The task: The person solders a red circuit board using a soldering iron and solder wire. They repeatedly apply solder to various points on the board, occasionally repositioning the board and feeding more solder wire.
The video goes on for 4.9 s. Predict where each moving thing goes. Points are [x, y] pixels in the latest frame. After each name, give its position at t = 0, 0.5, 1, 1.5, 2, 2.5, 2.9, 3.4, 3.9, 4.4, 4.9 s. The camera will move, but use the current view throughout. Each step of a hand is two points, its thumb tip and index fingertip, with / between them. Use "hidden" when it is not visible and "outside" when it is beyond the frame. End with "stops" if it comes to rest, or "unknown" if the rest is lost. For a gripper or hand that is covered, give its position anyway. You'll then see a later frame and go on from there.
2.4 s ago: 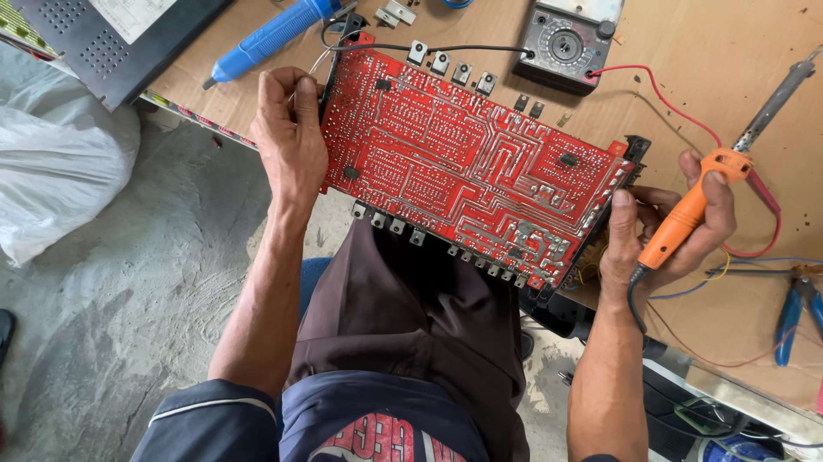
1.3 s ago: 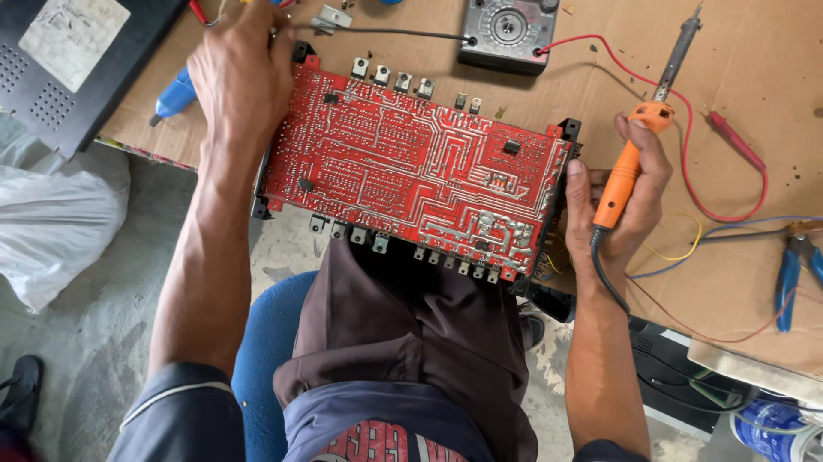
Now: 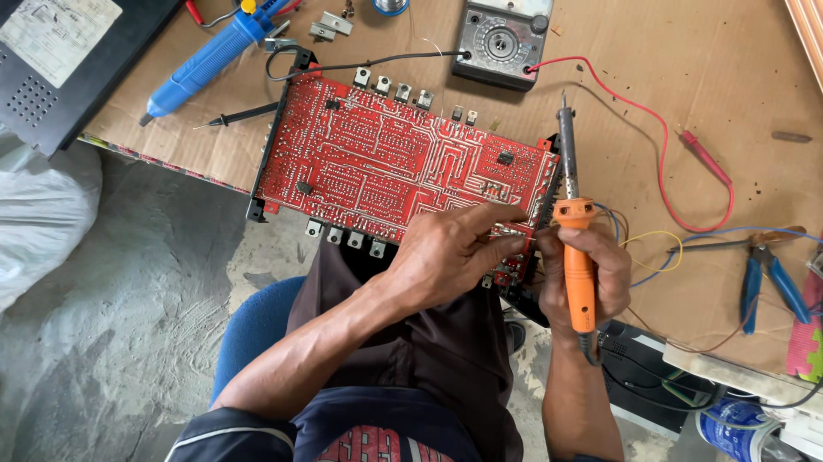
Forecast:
orange soldering iron: [575, 225] [638, 175] [660, 135] [680, 120] [651, 133] [635, 131] [632, 131] [632, 131] [630, 130] [630, 130] [644, 134]
strand of solder wire: hidden [408, 70] [421, 67] stops
left hand: [515, 242]/[526, 215] [466, 139]/[458, 135] [483, 137]/[477, 141] stops
right hand: [543, 235]/[568, 229] [630, 186]/[652, 157] [658, 132]/[672, 129] [720, 99]/[704, 115] [675, 113]/[676, 142] [652, 110]/[649, 135] [650, 108]/[647, 134] [649, 108]/[645, 134] [648, 107]/[641, 130] [644, 109]/[641, 131] [664, 114]/[664, 141]

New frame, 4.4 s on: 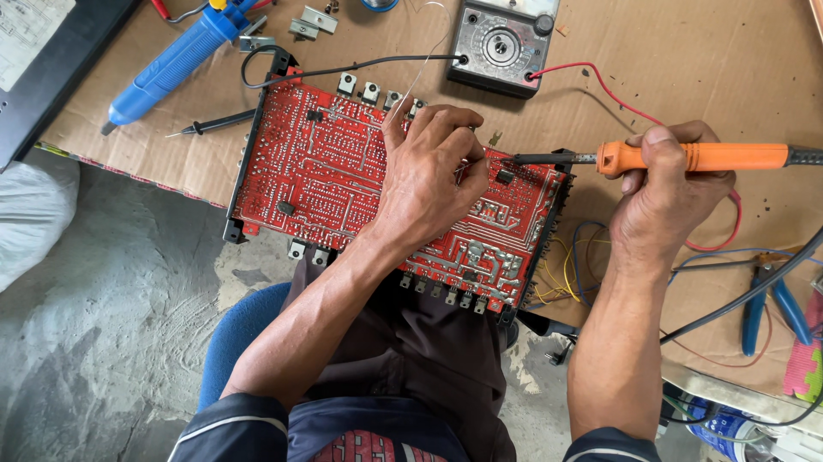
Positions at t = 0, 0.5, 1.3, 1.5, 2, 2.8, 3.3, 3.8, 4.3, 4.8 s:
orange soldering iron: [639, 157] [655, 161] [692, 164] [691, 165] [689, 166] [687, 165] [686, 167] [686, 167] [689, 167] [582, 263]
strand of solder wire: [415, 77] [414, 76] [412, 69] [412, 69] [412, 68] [411, 68] [412, 67] [412, 68] [414, 74] [394, 76]
left hand: [477, 162]/[473, 164] [477, 162]/[471, 164] [480, 166]/[474, 168] [480, 166]/[474, 168] [480, 166]/[473, 168] [477, 165]/[473, 167] [479, 165]/[473, 167] [479, 164]/[472, 166] [480, 155]/[471, 155] [462, 153]/[466, 142]
right hand: [656, 135]/[652, 158] [679, 142]/[676, 170] [729, 152]/[716, 176] [728, 151]/[715, 176] [728, 152]/[712, 174] [725, 149]/[710, 177] [724, 151]/[709, 178] [723, 152]/[708, 177] [726, 154]/[708, 170] [573, 262]/[601, 256]

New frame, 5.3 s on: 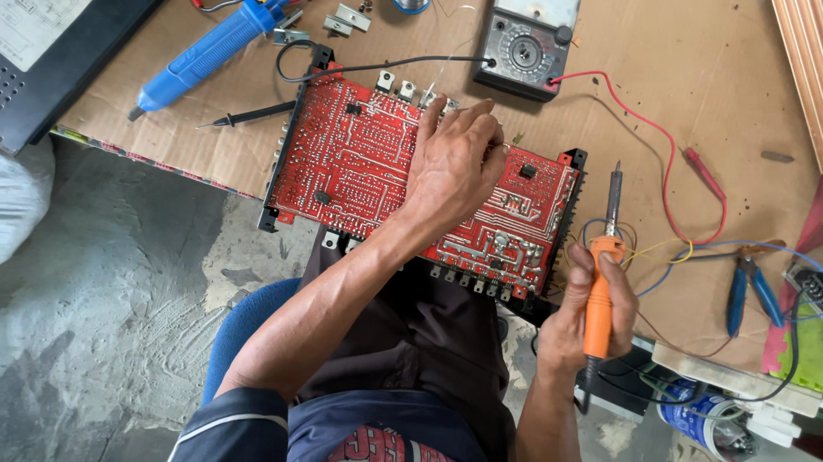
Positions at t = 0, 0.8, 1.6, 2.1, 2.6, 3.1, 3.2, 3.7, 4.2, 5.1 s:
orange soldering iron: [604, 264] [602, 278] [594, 287] [602, 296] [598, 296] [596, 299] [596, 299] [596, 289] [617, 286] [608, 281]
strand of solder wire: [440, 72] [433, 69] [441, 87] [481, 107] [478, 93] [485, 89] [486, 90] [479, 85] [467, 85] [466, 99]
left hand: [502, 151]/[494, 146] [503, 137]/[498, 132] [507, 157]/[503, 151] [554, 173]/[546, 172] [579, 165]/[568, 158] [585, 168]/[575, 167] [585, 168]/[575, 168] [569, 161]/[559, 158] [549, 163]/[546, 159] [540, 181]/[532, 177]
right hand: [584, 270]/[608, 259] [533, 290]/[595, 276] [532, 299]/[585, 285] [531, 310]/[592, 293] [523, 293]/[590, 287] [525, 298]/[584, 294] [526, 298]/[584, 294] [525, 293]/[586, 285] [550, 309]/[608, 286] [610, 276]/[612, 269]

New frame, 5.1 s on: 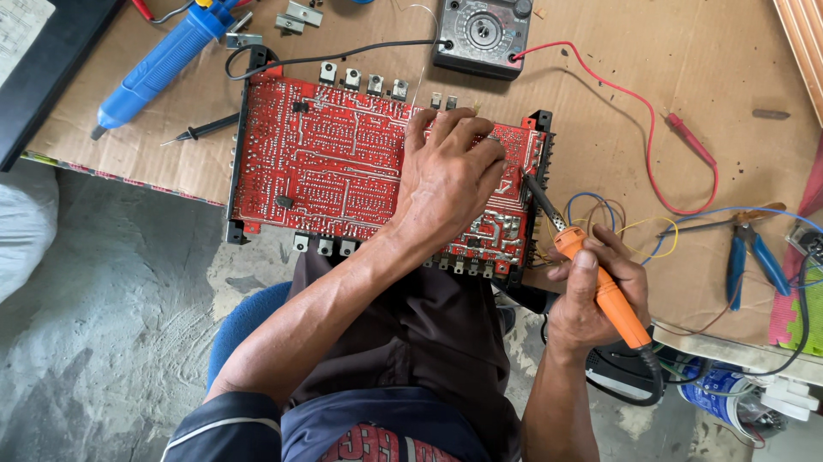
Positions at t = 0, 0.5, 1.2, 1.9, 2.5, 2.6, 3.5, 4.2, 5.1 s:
red circuit board: [388, 172] [388, 172] [388, 172] [388, 172] [388, 172] [388, 172] [402, 176] [400, 175] [408, 173]
orange soldering iron: [584, 259] [581, 254] [583, 251] [586, 249] [599, 229] [597, 222] [567, 230] [562, 228] [538, 259]
strand of solder wire: [419, 82] [420, 82] [421, 82] [423, 82] hidden hidden [219, 88] [213, 88] [200, 121]
left hand: [505, 161]/[497, 158] [505, 158]/[498, 155] [505, 159]/[497, 155] [507, 158]/[499, 155] [480, 149]/[480, 143] [438, 141]/[442, 128] [213, 125]/[219, 126] [213, 126]/[213, 126] [171, 172]/[172, 168]
right hand: [585, 254]/[589, 247] [585, 249]/[591, 242] [592, 247]/[598, 238] [591, 244]/[600, 235] [569, 241]/[608, 224] [566, 242]/[604, 220] [539, 239]/[557, 228] [535, 236]/[551, 225] [480, 285]/[519, 260]

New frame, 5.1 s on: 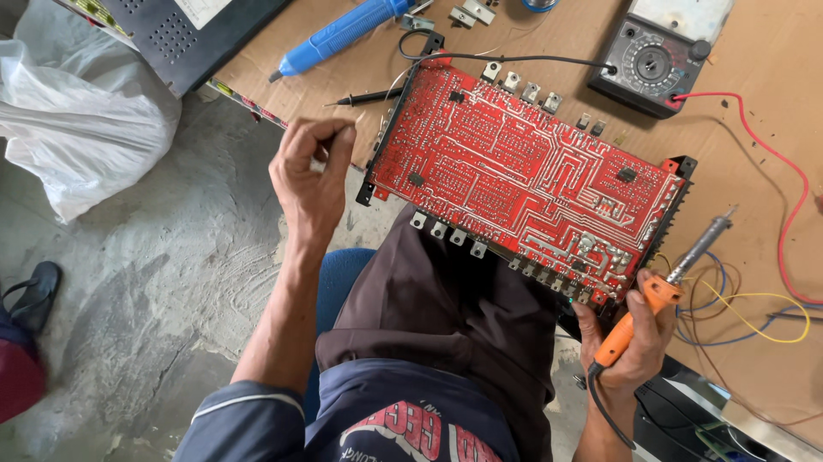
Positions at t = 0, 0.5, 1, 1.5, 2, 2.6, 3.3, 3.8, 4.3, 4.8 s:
red circuit board: [525, 182] [540, 191] [545, 191] [544, 191] [552, 193] [551, 199] [556, 206] [558, 205] [554, 204] [546, 201]
orange soldering iron: [652, 300] [683, 314] [681, 311] [686, 312] [686, 315] [687, 317] [683, 318] [684, 320] [684, 319] [632, 316]
strand of solder wire: [390, 92] [404, 106] [413, 97] [439, 80] [461, 71] [460, 48] [423, 49] [393, 50] [386, 25] [496, 103]
black multimeter probe: [369, 96] [369, 96] [393, 133] [407, 131] [408, 128] [416, 80] [376, 48] [335, 16] [288, 59] [288, 59]
left hand: [350, 130]/[353, 127] [375, 180]/[378, 179] [364, 159]/[369, 154] [383, 145]/[384, 121] [384, 155]/[395, 110] [400, 86]/[399, 80] [449, 37]/[457, 39] [372, 38]/outside [361, 81]/[363, 82] [471, 230]/[477, 227]
right hand: [578, 307]/[634, 296] [621, 308]/[666, 309] [612, 307]/[666, 305] [616, 308]/[667, 305] [624, 306]/[670, 306] [620, 308]/[672, 308] [626, 315]/[665, 311] [622, 313]/[667, 313] [620, 310]/[665, 310] [584, 317]/[608, 322]

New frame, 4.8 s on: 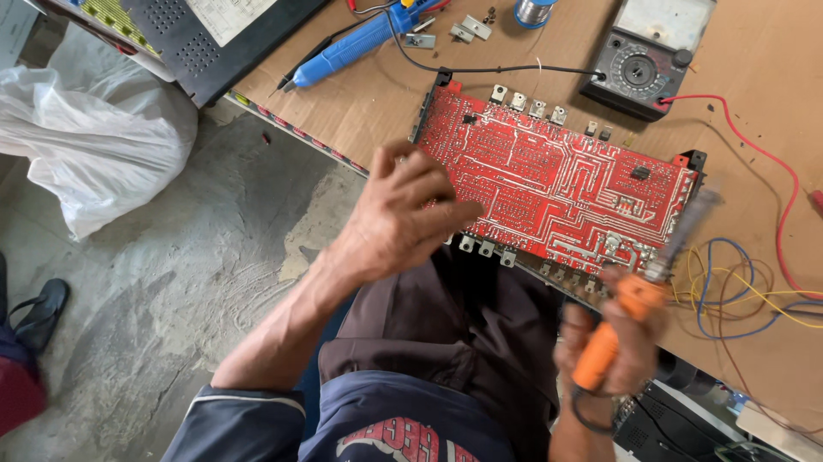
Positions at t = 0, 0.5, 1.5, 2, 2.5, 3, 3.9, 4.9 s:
red circuit board: [550, 186] [550, 186] [550, 186] [541, 183] [542, 185] [596, 202] stops
orange soldering iron: [634, 303] [533, 266] [620, 276] [686, 272] [675, 274] [727, 303] [570, 270] [606, 242]
strand of solder wire: [495, 90] [506, 135] [424, 123] [402, 100] [408, 99] [471, 126] [508, 168] [481, 136]
left hand: [474, 210]/[479, 207] [470, 252]/[482, 241] [428, 203]/[427, 199] [397, 178]/[397, 174] [403, 177]/[404, 180] [460, 202]/[459, 199] [512, 263]/[506, 253] [464, 178]/[463, 175]
right hand: [587, 309]/[611, 308] [506, 274]/[511, 277] [571, 287]/[603, 280] [623, 279]/[672, 270] [583, 299]/[653, 274] [636, 313]/[709, 301] [533, 268]/[545, 281] [598, 253]/[625, 244]

